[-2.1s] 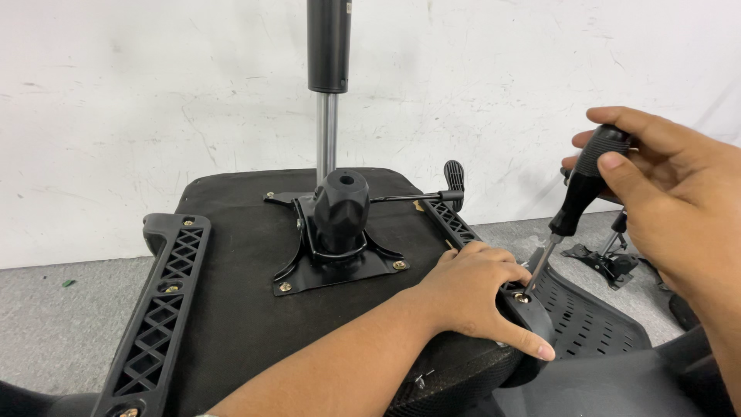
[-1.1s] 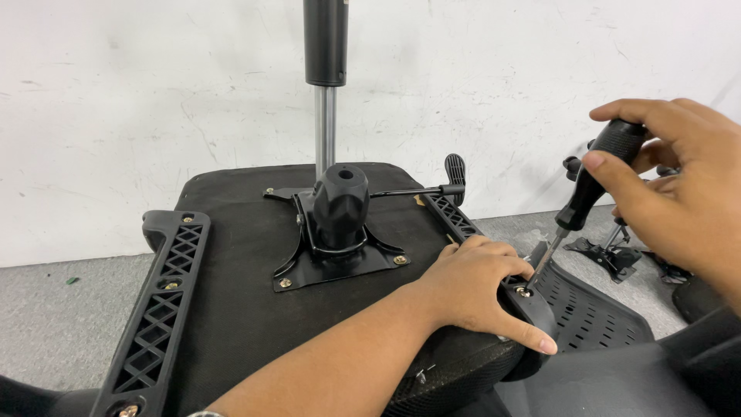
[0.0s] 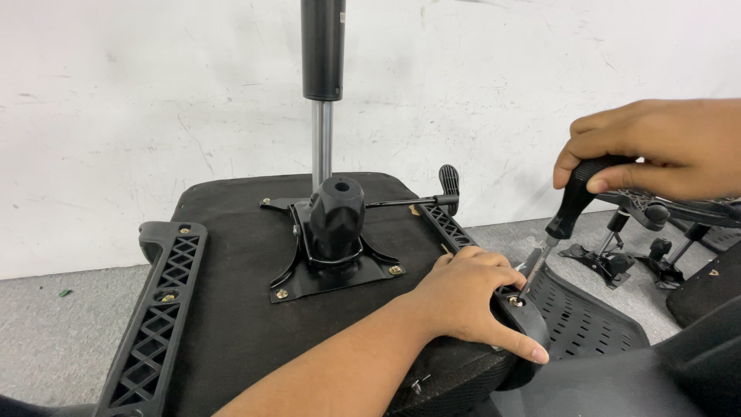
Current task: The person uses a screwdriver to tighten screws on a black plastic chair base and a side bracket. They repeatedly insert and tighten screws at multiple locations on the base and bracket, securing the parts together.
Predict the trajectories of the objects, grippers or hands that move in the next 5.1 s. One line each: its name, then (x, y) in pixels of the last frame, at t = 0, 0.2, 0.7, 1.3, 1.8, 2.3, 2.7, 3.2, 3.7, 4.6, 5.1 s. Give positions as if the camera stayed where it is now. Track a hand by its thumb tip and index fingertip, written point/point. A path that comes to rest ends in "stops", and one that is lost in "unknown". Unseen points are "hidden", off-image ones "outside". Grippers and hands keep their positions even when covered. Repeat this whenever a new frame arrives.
black-handled screwdriver: (567, 217) (571, 219) (575, 216) (571, 223) (573, 224) (569, 218) (566, 222) (578, 220) (576, 219) (612, 225) (626, 230)
left hand: (533, 368)/(518, 293) (535, 368)/(519, 292) (536, 367)/(519, 292) (534, 368)/(517, 291) (535, 369)/(517, 294) (537, 368)/(518, 292) (536, 368)/(518, 291) (542, 359)/(521, 291) (531, 296)/(523, 292) (532, 378)/(542, 296) (516, 369)/(534, 308)
right hand: (584, 192)/(569, 187) (571, 194)/(564, 186) (608, 193)/(578, 181) (594, 216)/(583, 199) (563, 194)/(610, 191) (610, 212)/(568, 202) (584, 209)/(579, 200) (568, 192)/(610, 193) (555, 190)/(609, 184) (634, 213)/(628, 188) (651, 214)/(657, 185)

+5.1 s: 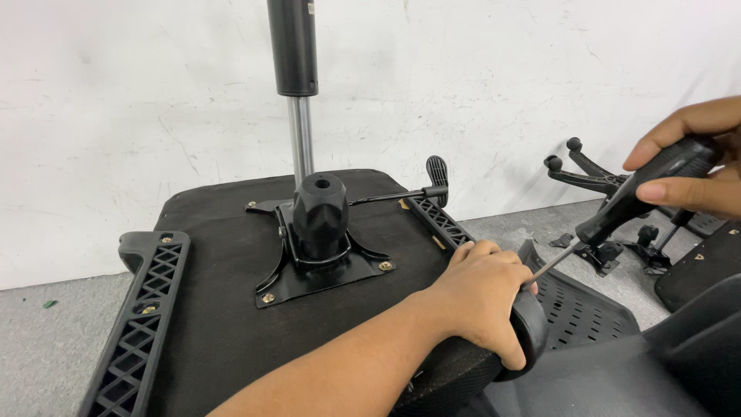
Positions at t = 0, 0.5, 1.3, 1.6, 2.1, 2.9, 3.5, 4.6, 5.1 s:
black-handled screwdriver: (614, 213) (649, 229) (642, 231) (635, 225) (614, 207) (593, 201) (567, 198) (547, 199) (544, 198)
left hand: (508, 360)/(525, 297) (521, 341)/(529, 292) (551, 355)/(519, 289) (551, 353)/(508, 273) (556, 357)/(505, 264) (556, 358)/(503, 265) (557, 359)/(505, 266) stops
right hand: (638, 196)/(643, 166) (677, 204)/(683, 193) (678, 207)/(686, 197) (666, 203)/(674, 191) (643, 178)/(655, 151) (622, 165)/(632, 133) (621, 134)/(591, 105) (584, 137)/(568, 112) (577, 137)/(560, 111)

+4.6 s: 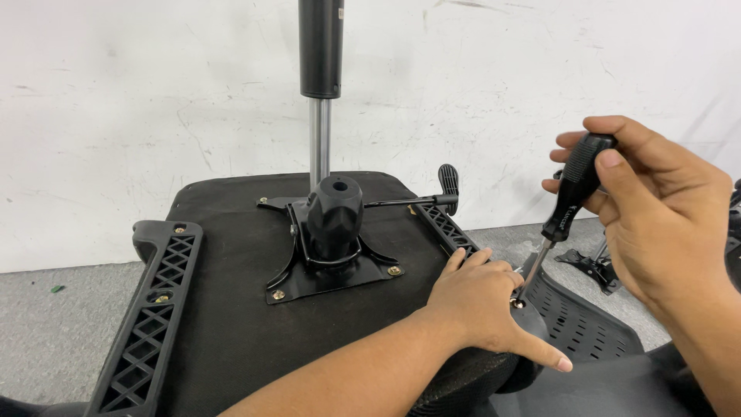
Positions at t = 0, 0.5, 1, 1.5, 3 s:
left hand: (558, 374)/(510, 285) (557, 374)/(511, 284) (537, 313)/(534, 300) (538, 346)/(519, 296) (537, 349)/(519, 305)
right hand: (604, 157)/(589, 132) (597, 157)/(582, 131) (576, 167)/(590, 134) (612, 177)/(581, 186) (580, 189)/(561, 188)

